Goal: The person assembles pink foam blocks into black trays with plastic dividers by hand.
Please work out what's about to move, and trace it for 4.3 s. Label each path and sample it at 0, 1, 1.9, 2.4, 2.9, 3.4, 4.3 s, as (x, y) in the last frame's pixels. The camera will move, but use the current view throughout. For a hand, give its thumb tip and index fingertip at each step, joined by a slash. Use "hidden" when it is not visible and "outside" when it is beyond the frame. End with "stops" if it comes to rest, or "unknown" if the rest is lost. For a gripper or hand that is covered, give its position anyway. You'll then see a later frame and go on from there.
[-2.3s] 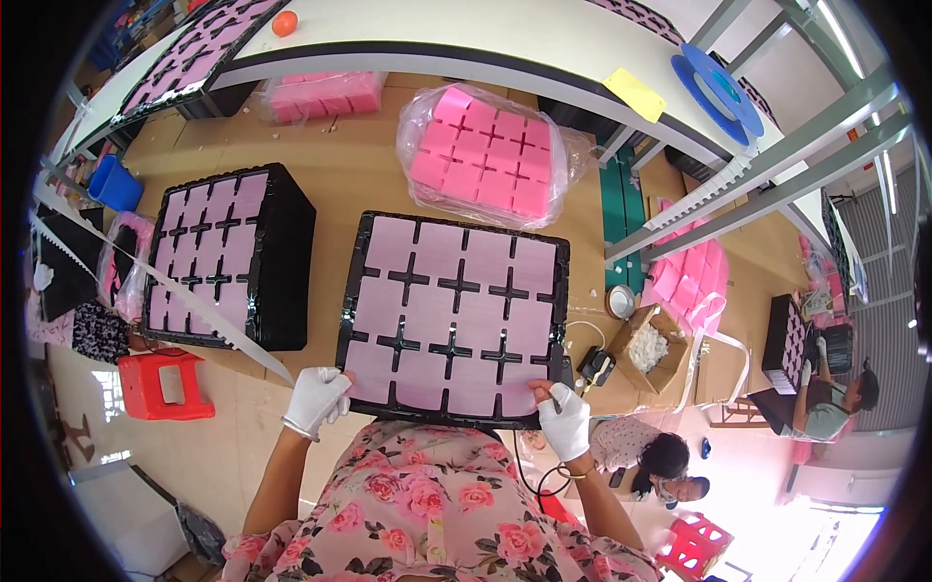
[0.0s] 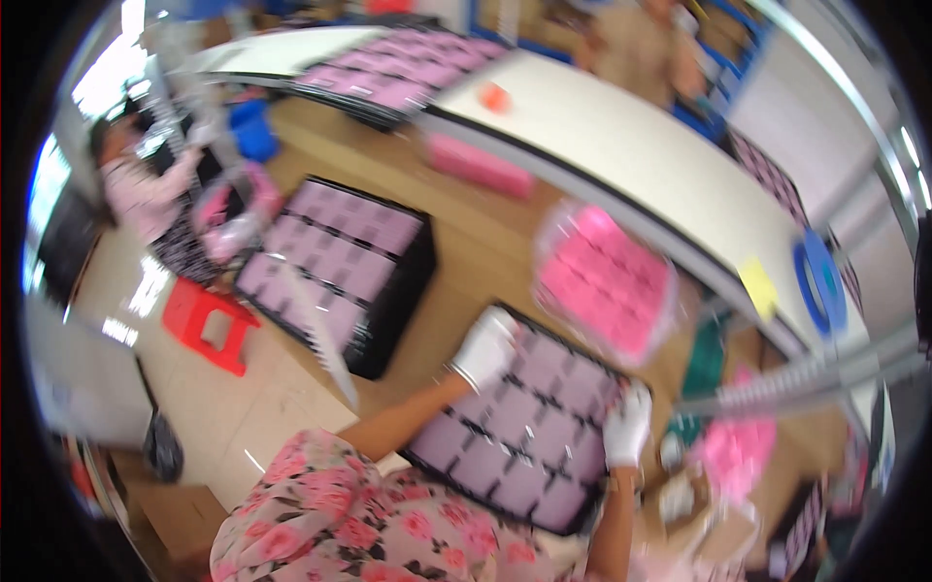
pink foam sheet: (527, 425) (522, 429) (531, 426) (532, 428) (526, 426) (523, 424) (229, 369)
black plastic tray: (524, 426) (524, 426) (524, 426) (524, 426) (524, 426) (528, 423) (231, 359)
left hand: (511, 335)/(510, 333) (547, 379)/(556, 360) (470, 463)/(474, 463) (439, 451)/(442, 447) (445, 438)/(450, 436) (449, 396)/(436, 376) (176, 394)/(190, 372)
right hand: (613, 408)/(619, 384) (572, 395)/(577, 364) (514, 483)/(512, 477) (547, 500)/(549, 495) (558, 494)/(559, 489) (614, 483)/(626, 472) (308, 437)/(316, 372)

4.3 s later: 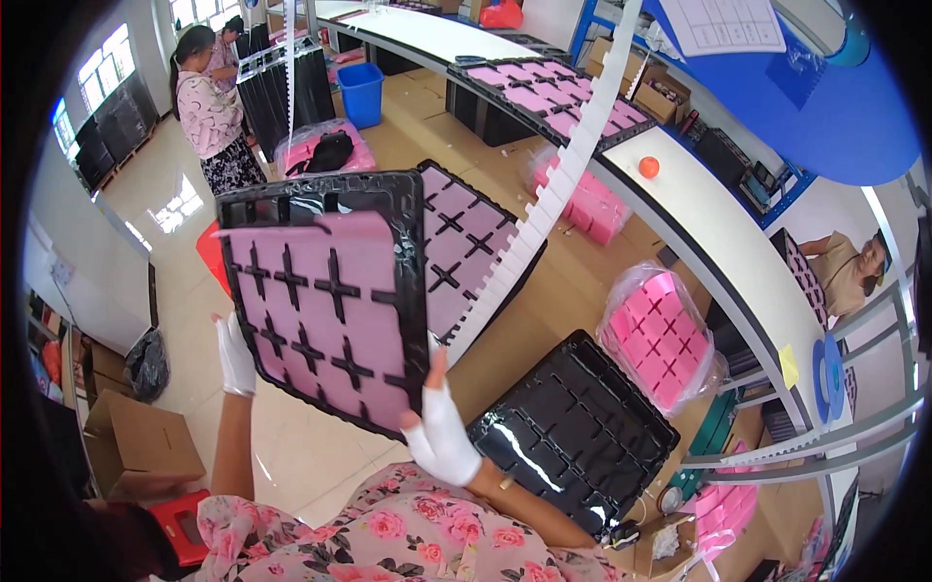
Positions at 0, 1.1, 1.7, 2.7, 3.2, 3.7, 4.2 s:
pink foam sheet: (320, 313) (447, 250) (452, 261) (454, 254) stops
black plastic tray: (328, 303) (445, 253) stops
white adhesive tab strip: (524, 247) (524, 247) (524, 247) (550, 310) (543, 314) (566, 320) (491, 305)
left hand: (222, 316)/(245, 299) (385, 194)/(375, 191) (467, 191)/(463, 187) (499, 380)/(513, 370) (502, 394)/(510, 386) (503, 402)/(503, 398) (470, 410)/(465, 413)
right hand: (404, 407)/(444, 345) (484, 305)/(523, 301) (460, 395)/(480, 354) (483, 393)/(466, 391) (526, 416)/(517, 407) (528, 425)/(534, 423) (591, 372)/(595, 366)

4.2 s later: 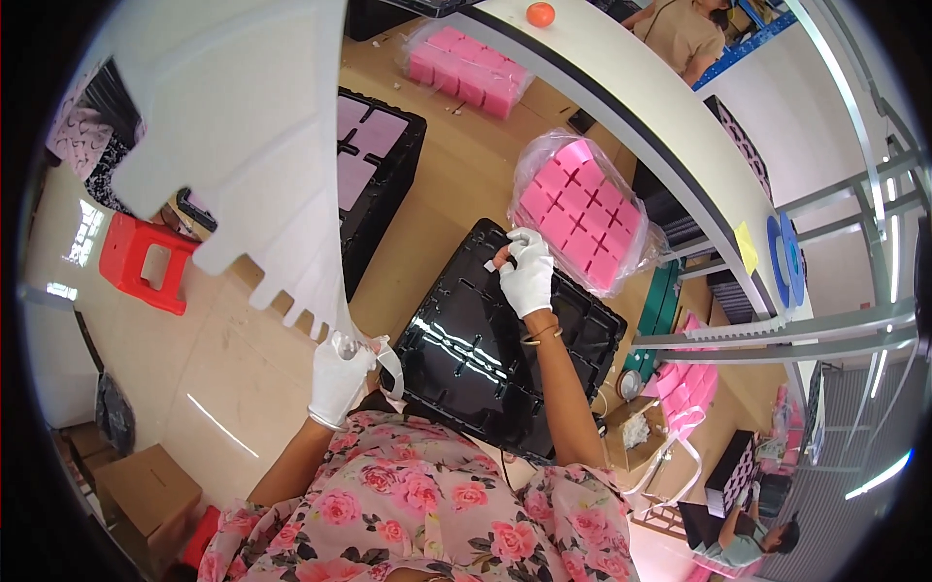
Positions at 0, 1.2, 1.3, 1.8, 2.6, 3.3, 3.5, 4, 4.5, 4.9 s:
white adhesive tab strip: (299, 247) (333, 234) (331, 235) (343, 240) (402, 273) (331, 271) (288, 281) (293, 287) (302, 263) (363, 232)
small white adhesive tab: hidden hidden hidden hidden (449, 350) (565, 338) (574, 327) (570, 326) stops
left hand: (376, 346)/(372, 351) (392, 329)/(384, 334) (391, 329)/(385, 334) (392, 340)/(390, 339) (436, 347)/(430, 345) (371, 335)/(371, 336) (343, 334)/(342, 334) (356, 327)/(352, 337) (357, 325)/(357, 323) (368, 317)/(370, 314)
right hand: (504, 263)/(507, 256) (509, 256)/(512, 233) (509, 256)/(513, 232) (511, 266)/(513, 241) (466, 347)/(464, 337) (600, 348)/(598, 345) (603, 331)/(600, 330) (604, 326)/(601, 322) (653, 430)/(655, 423) (594, 331)/(597, 327)

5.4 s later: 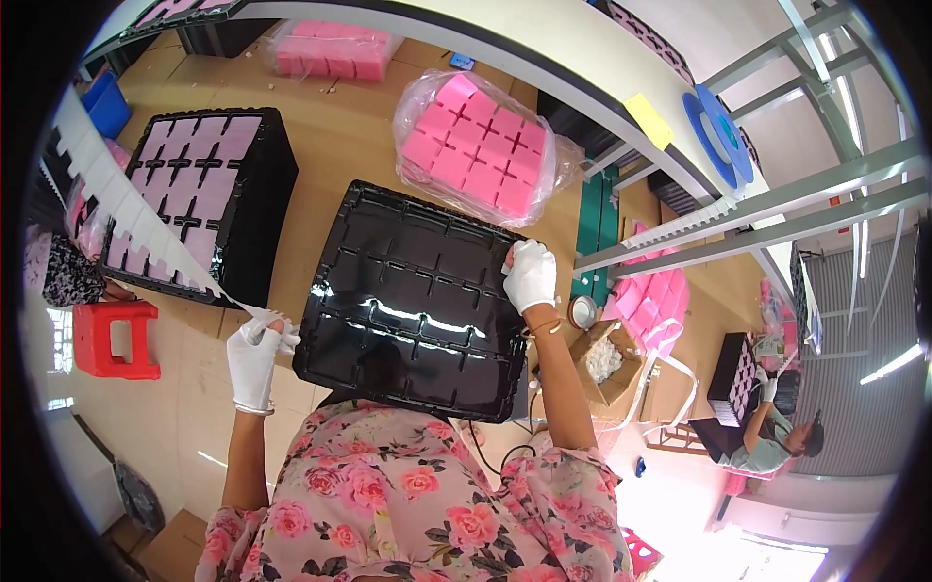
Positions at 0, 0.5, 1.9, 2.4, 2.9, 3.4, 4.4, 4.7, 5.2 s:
white adhesive tab strip: (172, 250) (166, 271) (198, 237) (166, 311) (160, 272) (207, 202) (200, 260) (212, 275) (310, 281)
small white adhesive tab: hidden hidden (380, 361) (480, 381) (479, 377) (479, 375) hidden hidden hidden
left hand: (279, 322)/(281, 316) (286, 324)/(287, 316) (304, 327)/(307, 320) (279, 338)/(282, 344) (272, 325)/(277, 327) (273, 300)/(280, 308) (310, 336)/(319, 338) (320, 349)/(326, 351) (286, 348)/(292, 335)
right hand: (515, 263)/(514, 262) (523, 275)/(519, 273) (399, 362)/(400, 358) (495, 375)/(493, 378) (487, 372)/(488, 369) (492, 372)/(487, 373) (465, 344)/(468, 335) (337, 344)/(341, 335) (346, 356)/(351, 350)

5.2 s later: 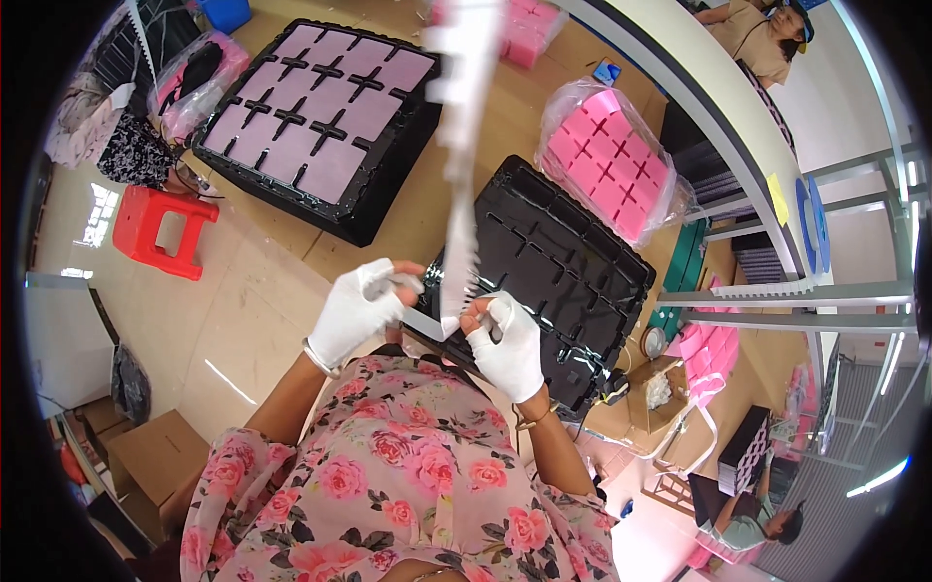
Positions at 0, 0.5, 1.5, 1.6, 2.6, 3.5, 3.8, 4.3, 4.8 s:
white adhesive tab strip: (462, 233) (356, 182) (363, 158) (367, 158) (330, 116) stops
small white adhesive tab: hidden (455, 315) (455, 307) (455, 308) (452, 307) (443, 303) (444, 305) (447, 308) (519, 332)
left hand: (409, 291)/(416, 280) (377, 264)/(364, 279) (380, 252)/(378, 243) (379, 252)/(376, 243) (364, 265)/(372, 256) (393, 261)/(401, 257) (385, 268)/(396, 259) (400, 276)/(412, 272) (401, 276)/(414, 270)
right hand: (466, 317)/(474, 313) (472, 316)/(476, 315) (473, 303)/(473, 303) (473, 304)/(473, 304) (461, 305)/(465, 306) (451, 300)/(456, 300) (448, 316)/(452, 313) (457, 305)/(463, 306) (446, 317)/(448, 318)

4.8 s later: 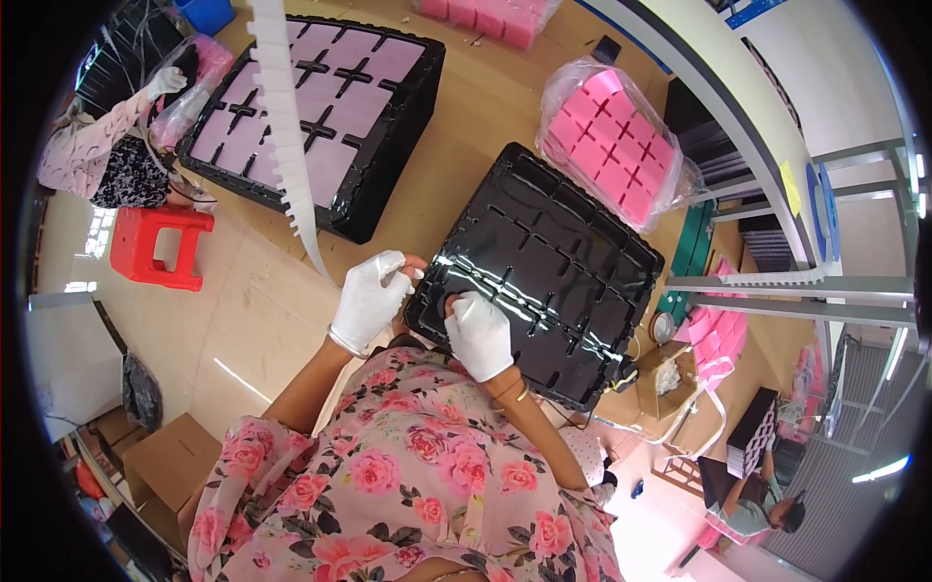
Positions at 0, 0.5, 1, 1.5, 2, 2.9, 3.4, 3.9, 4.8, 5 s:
pink foam sheet: (613, 145) (613, 145) (613, 145) (615, 147) (603, 148) (633, 151) (641, 158) (600, 224) (560, 272) (553, 278)
small white adhesive tab: (528, 323) (595, 343) hidden hidden hidden hidden hidden hidden hidden hidden
left hand: (405, 273)/(417, 266) (396, 254)/(406, 249) (497, 127)/(505, 127) (525, 131)/(546, 127) (530, 130)/(529, 131) (544, 126)/(545, 123) (585, 80)/(584, 80) (496, 209)/(499, 203) (437, 298)/(442, 293) (432, 306)/(437, 301)
right hand: (452, 311)/(455, 311) (619, 337)/(617, 339) (668, 381)/(672, 377) (647, 238)/(650, 233) (625, 217)/(622, 211) (656, 236)/(659, 233) (699, 217)/(703, 213) (627, 308)/(631, 306) (576, 389)/(578, 381) (570, 393)/(572, 386)

